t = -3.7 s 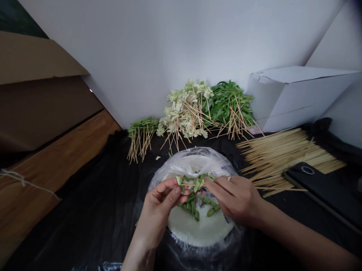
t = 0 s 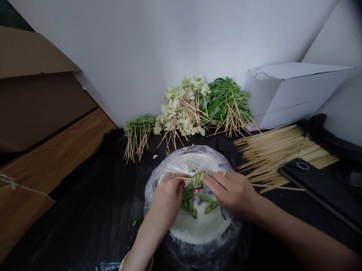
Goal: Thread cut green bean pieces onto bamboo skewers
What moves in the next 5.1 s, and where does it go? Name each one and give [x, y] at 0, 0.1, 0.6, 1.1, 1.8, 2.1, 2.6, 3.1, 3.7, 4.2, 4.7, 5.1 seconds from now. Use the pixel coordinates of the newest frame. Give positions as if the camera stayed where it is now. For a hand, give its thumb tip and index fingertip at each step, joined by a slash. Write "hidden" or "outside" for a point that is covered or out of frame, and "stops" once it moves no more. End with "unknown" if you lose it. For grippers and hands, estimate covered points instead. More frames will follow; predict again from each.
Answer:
green bean piece: hidden hidden hidden hidden hidden [180, 180] [174, 180] [175, 179] [181, 181] [193, 183] hidden hidden
right hand: [211, 183]/[203, 178] [212, 184]/[203, 178] [211, 183]/[202, 178] [211, 183]/[203, 178] [212, 185]/[203, 179] [212, 187]/[203, 182] [213, 186]/[203, 181] [213, 184]/[203, 180] [213, 188]/[203, 183] [210, 189]/[201, 186] [212, 183]/[204, 177] [211, 183]/[203, 177]

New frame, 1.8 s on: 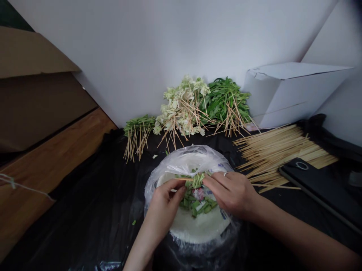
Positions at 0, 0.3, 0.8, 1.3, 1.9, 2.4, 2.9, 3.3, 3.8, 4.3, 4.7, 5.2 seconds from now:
green bean piece: hidden [179, 180] [173, 179] [175, 179] [181, 181] [192, 183] hidden hidden hidden hidden hidden hidden
left hand: [186, 187]/[193, 184] [182, 186]/[181, 180] [174, 182]/[172, 178] [174, 182]/[173, 177] [181, 186]/[177, 181] [193, 188]/[189, 183] [182, 191]/[191, 185] [189, 191]/[193, 186] [193, 190]/[197, 185] [181, 183]/[177, 177] [180, 182]/[176, 177] [179, 182]/[178, 179]

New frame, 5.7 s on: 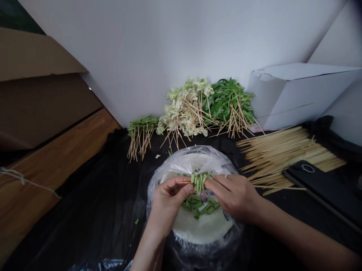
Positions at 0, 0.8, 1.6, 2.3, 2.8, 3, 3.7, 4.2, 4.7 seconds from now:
green bean piece: hidden hidden hidden hidden [189, 196] [189, 192] [181, 174] [185, 178] [190, 179]
left hand: [197, 187]/[193, 181] [192, 198]/[200, 199] [200, 207]/[204, 209] [196, 201]/[203, 204] [194, 189]/[195, 181] [195, 188]/[193, 182] [183, 180]/[180, 175] [184, 182]/[182, 179] [191, 184]/[191, 178]

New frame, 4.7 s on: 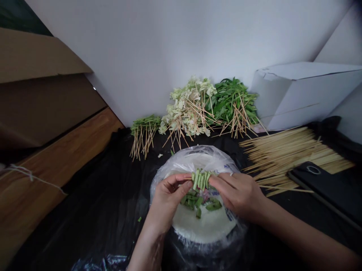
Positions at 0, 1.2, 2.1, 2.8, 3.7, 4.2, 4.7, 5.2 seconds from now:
left hand: [194, 182]/[194, 177] [181, 180]/[187, 181] [186, 179]/[188, 174] [180, 175]/[178, 169] [186, 182]/[184, 179] [189, 183]/[192, 181] [189, 199]/[197, 195] [193, 187]/[198, 186]

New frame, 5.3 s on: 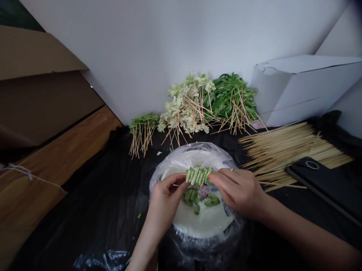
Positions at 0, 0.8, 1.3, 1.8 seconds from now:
bamboo skewer with green beans: [205, 177] [204, 179] [203, 180] [193, 176]
green bean piece: hidden [178, 176] [185, 179] hidden
left hand: [190, 183]/[192, 177] [178, 179]/[176, 173] [186, 183]/[181, 177] [167, 176]/[163, 170]
right hand: [217, 180]/[209, 180] [217, 183]/[207, 182] [216, 185]/[206, 182] [213, 183]/[204, 173]

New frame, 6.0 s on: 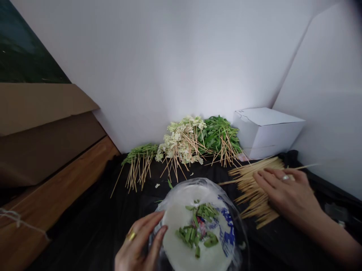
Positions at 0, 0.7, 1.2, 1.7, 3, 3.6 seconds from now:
bare bamboo skewer: [269, 174] [209, 176] [179, 140] [183, 91] [233, 205] [224, 212]
left hand: [162, 229]/[165, 214] [147, 202]/[150, 195] unknown
right hand: [269, 183]/[255, 178] [224, 171]/[216, 174] [166, 132]/[167, 123] [208, 145]/[203, 146] [246, 212]/[238, 215] [228, 221]/[224, 225]

